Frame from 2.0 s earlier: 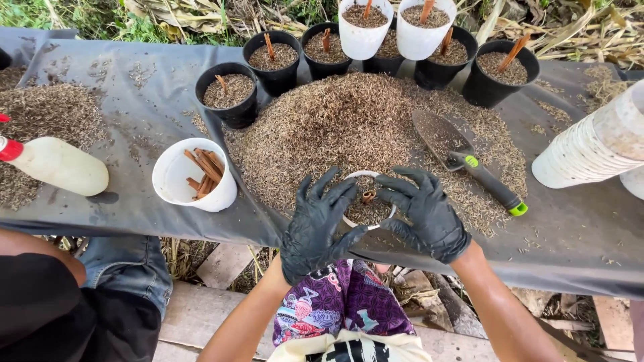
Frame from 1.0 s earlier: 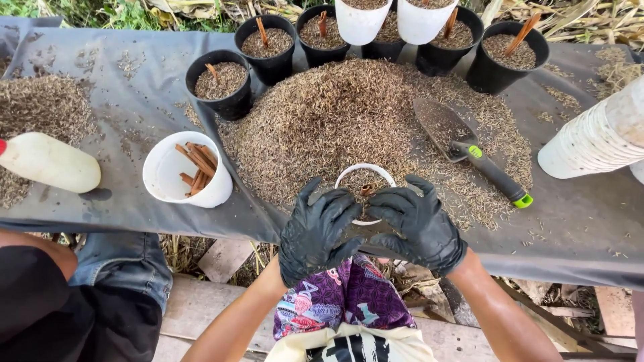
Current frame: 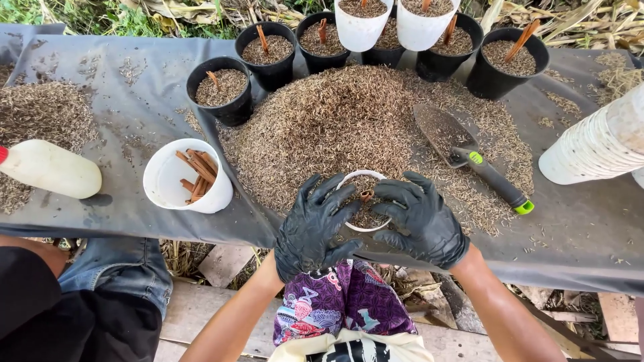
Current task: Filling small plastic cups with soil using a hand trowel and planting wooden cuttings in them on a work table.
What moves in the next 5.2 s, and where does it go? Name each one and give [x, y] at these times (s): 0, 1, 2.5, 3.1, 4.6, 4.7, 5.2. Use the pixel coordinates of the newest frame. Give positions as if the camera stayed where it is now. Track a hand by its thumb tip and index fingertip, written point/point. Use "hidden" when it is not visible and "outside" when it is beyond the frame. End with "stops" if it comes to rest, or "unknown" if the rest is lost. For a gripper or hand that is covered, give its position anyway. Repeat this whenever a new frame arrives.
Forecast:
left hand: [367, 242]/[362, 204] [362, 237]/[365, 199] [356, 240]/[362, 202] [364, 228]/[364, 188] [362, 219]/[353, 217] [364, 223]/[355, 219] [357, 229]/[349, 215]
right hand: [373, 242]/[374, 209] [379, 244]/[372, 201] [374, 249]/[375, 211] [374, 244]/[367, 188] [363, 231]/[379, 226] [364, 229]/[379, 224] [369, 238]/[375, 218]

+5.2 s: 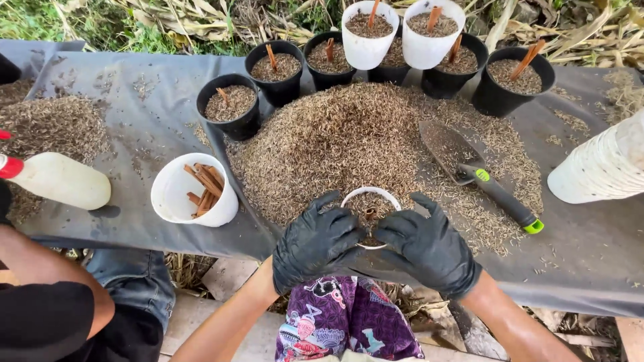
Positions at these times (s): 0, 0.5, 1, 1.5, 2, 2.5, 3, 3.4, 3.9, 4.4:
left hand: [362, 245]/[354, 230] [362, 243]/[349, 234] [364, 255]/[353, 231] [371, 253]/[371, 204] [362, 244]/[352, 224] [355, 248]/[353, 231] [337, 247]/[338, 229] [335, 247]/[331, 226] [356, 240]/[343, 198] [376, 247]/[376, 202]
right hand: [374, 254]/[380, 234] [373, 261]/[382, 236] [370, 261]/[380, 229] [378, 259]/[372, 203] [382, 262]/[380, 223] [391, 193]/[387, 163] [408, 181]/[404, 161] [414, 182]/[410, 164] [381, 193]/[368, 175] [398, 204]/[380, 200]

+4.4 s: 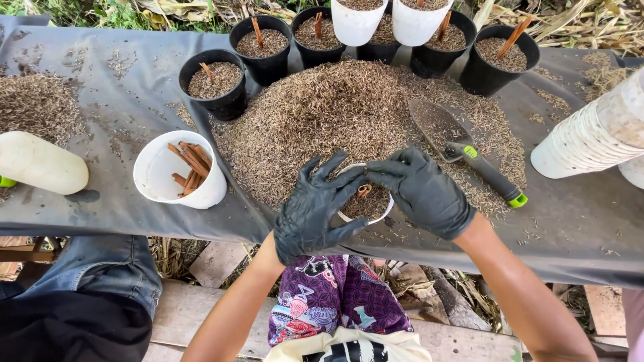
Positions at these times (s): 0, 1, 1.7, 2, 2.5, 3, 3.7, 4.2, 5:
left hand: [370, 224]/[369, 179] [366, 214]/[358, 184] [362, 212]/[358, 174] [361, 215]/[359, 184] [367, 227]/[355, 204] [358, 226]/[364, 192] [367, 240]/[367, 196] [366, 230]/[362, 179] [361, 233]/[352, 196]
right hand: [390, 182]/[372, 179] [380, 186]/[367, 180] [383, 194]/[372, 187] [382, 197]/[375, 187] [386, 209]/[381, 197] [389, 218]/[375, 201] [366, 241]/[361, 205] [368, 240]/[364, 183] [366, 232]/[377, 196]

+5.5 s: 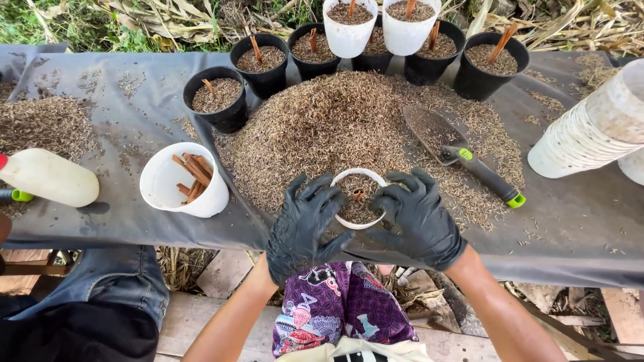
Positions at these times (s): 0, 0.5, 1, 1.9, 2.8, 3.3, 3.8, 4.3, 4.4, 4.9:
left hand: [357, 235]/[349, 199] [360, 219]/[351, 182] [352, 239]/[344, 209] [362, 233]/[356, 223] [357, 229]/[349, 203] [360, 230]/[349, 208] [363, 237]/[355, 214] [367, 241]/[361, 214] [360, 239]/[355, 211] [350, 227]/[327, 201]
right hand: [365, 241]/[380, 208] [362, 241]/[367, 194] [363, 242]/[373, 208] [362, 230]/[371, 224] [367, 241]/[368, 196] [367, 238]/[377, 204] [361, 245]/[368, 215] [366, 238]/[365, 216] [375, 231]/[373, 209] [380, 228]/[383, 205]

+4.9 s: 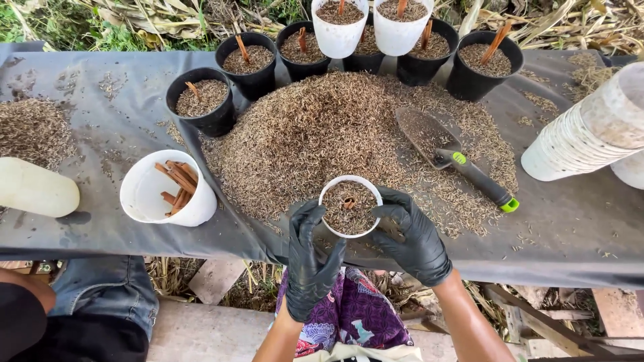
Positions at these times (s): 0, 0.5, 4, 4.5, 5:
white cup with soil and cutting: [350, 206] [413, 154] [473, 23] stops
empty white cup with drainage holes: [616, 106] [616, 106] hidden hidden [444, 148]
left hand: [340, 234]/[315, 210] [335, 233]/[320, 204] [331, 234]/[309, 227] [333, 230]/[312, 220] [338, 227]/[314, 202]
right hand: [371, 233]/[374, 211] [428, 179]/[443, 159] unknown

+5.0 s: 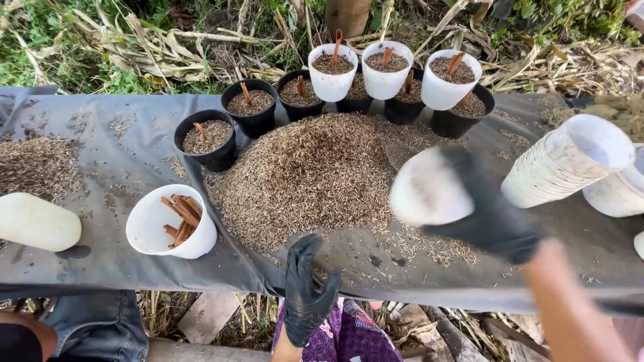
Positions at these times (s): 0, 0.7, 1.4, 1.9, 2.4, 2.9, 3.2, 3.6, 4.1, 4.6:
empty white cup with drainage holes: [433, 188] [322, 242] [324, 246] stops
hand trowel with black and green handle: [397, 156] [438, 186] [503, 176] [497, 170] [487, 170] [495, 179] [469, 190] [443, 191] [508, 196] [489, 198]
left hand: [337, 264]/[315, 241] [340, 268]/[282, 228] [344, 272]/[287, 230] [344, 273]/[290, 231] stops
right hand: [429, 236]/[447, 152] [454, 211]/[469, 188] [525, 207]/[529, 202] [497, 191]/[506, 175] [492, 185]/[506, 195] [506, 205]/[519, 208] [486, 210]/[479, 225] [467, 208]/[462, 221] [505, 212]/[500, 229] [495, 221]/[488, 226]

